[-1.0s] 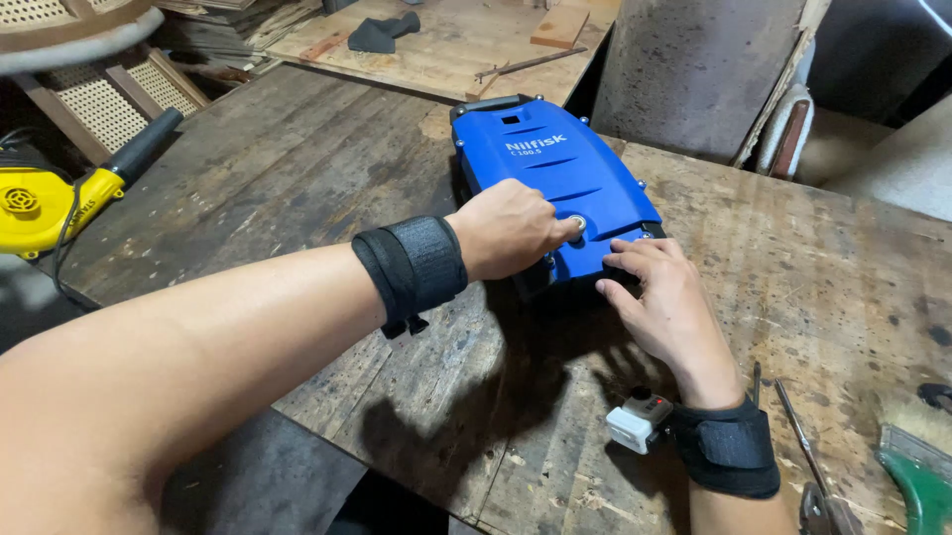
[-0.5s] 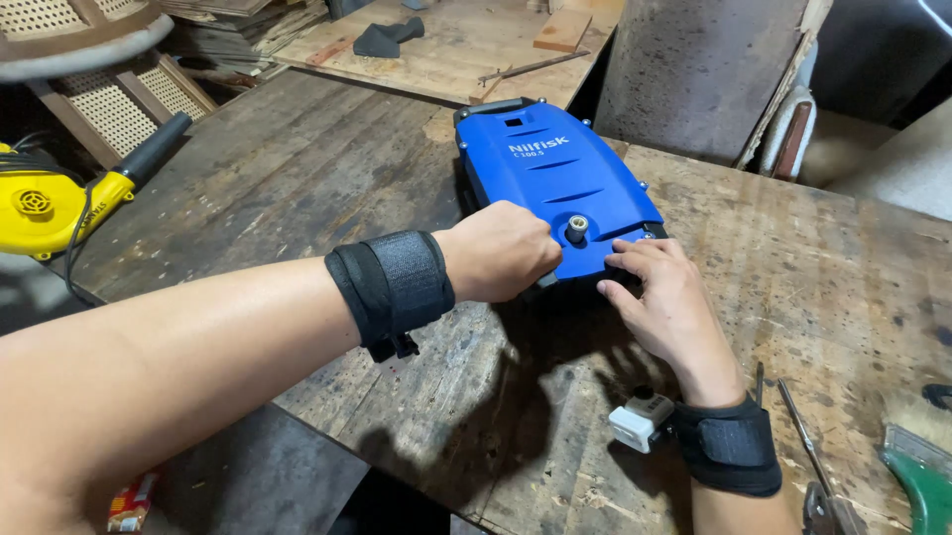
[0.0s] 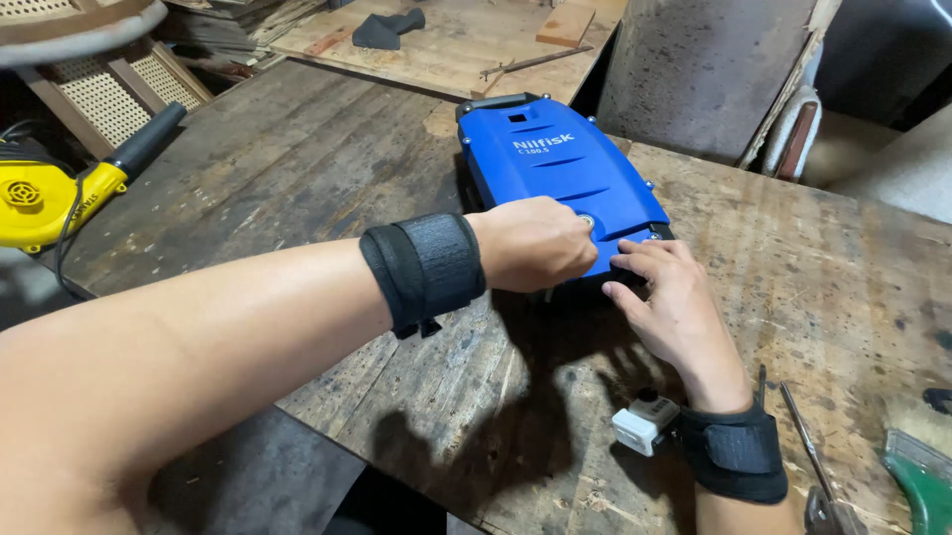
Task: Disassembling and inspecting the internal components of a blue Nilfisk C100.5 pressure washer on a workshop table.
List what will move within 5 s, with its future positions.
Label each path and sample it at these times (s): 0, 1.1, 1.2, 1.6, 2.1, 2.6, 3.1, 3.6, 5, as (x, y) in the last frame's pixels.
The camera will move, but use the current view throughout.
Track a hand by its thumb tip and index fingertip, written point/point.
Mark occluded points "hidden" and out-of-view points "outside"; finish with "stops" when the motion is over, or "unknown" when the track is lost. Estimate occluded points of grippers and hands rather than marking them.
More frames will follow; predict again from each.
small metal hex key: (549, 294) (577, 239) (579, 234) (552, 238) (552, 263) (544, 253) (537, 245) (531, 236) (549, 238)
left hand: (573, 267)/(561, 263) (580, 228)/(570, 231) (560, 235)/(567, 236) (521, 237)/(544, 230) (524, 267)/(528, 260) (606, 307)/(584, 304) (596, 216)/(592, 212) (493, 225)/(498, 227) (534, 217)/(541, 222)

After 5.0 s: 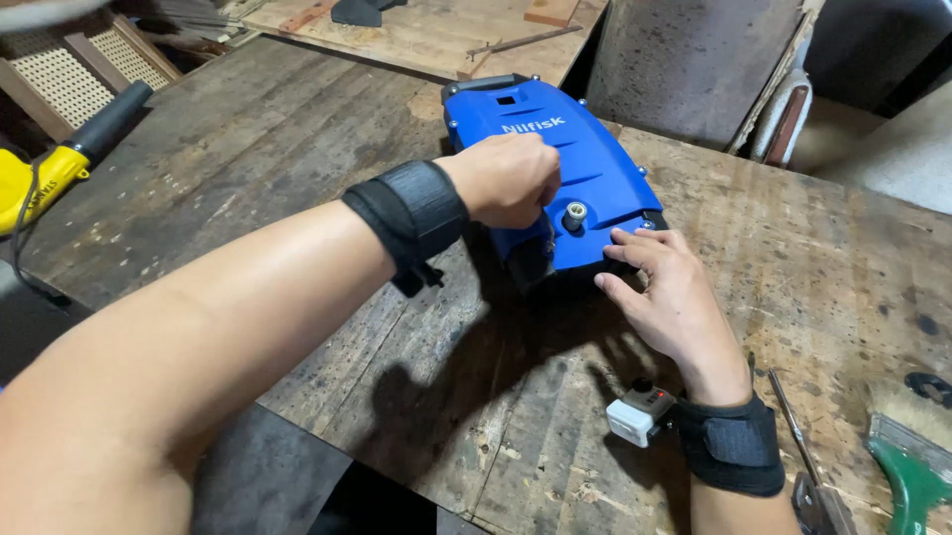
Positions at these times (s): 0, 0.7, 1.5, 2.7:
small metal hex key: (549, 224) (587, 270) (573, 379) (571, 347)
left hand: (534, 202)/(540, 207) (545, 257)/(550, 257) (544, 240)/(555, 235) (562, 226)/(563, 225)
right hand: (604, 282)/(606, 248) (605, 282)/(605, 249) (609, 290)/(616, 255) (593, 389)/(602, 390)

